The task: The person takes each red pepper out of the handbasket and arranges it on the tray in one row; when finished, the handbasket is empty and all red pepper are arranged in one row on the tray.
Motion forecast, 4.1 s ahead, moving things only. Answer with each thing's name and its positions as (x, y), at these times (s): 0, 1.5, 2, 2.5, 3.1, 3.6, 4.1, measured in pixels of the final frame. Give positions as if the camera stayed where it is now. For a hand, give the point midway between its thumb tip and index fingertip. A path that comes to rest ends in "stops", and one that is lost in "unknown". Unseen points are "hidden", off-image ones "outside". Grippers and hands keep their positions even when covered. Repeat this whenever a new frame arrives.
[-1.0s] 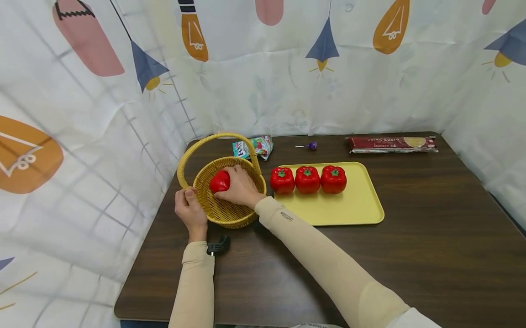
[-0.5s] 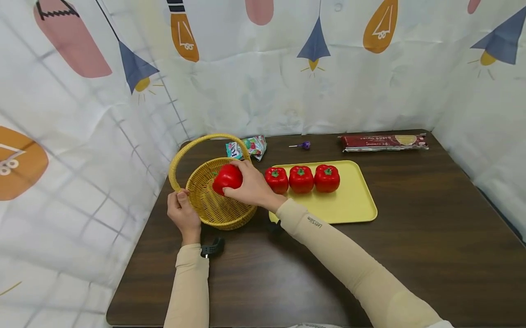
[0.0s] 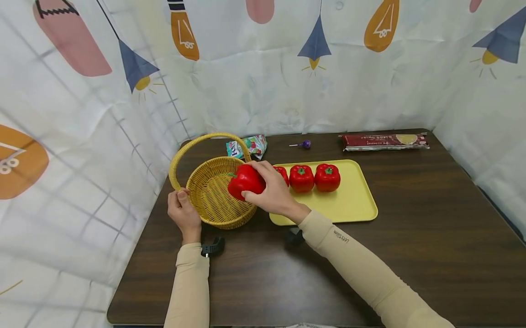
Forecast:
red bell pepper: (246, 183) (339, 166) (364, 164) (370, 169) (360, 175) stops
right hand: (235, 179) (341, 165) (367, 162) (372, 167) (362, 173) stops

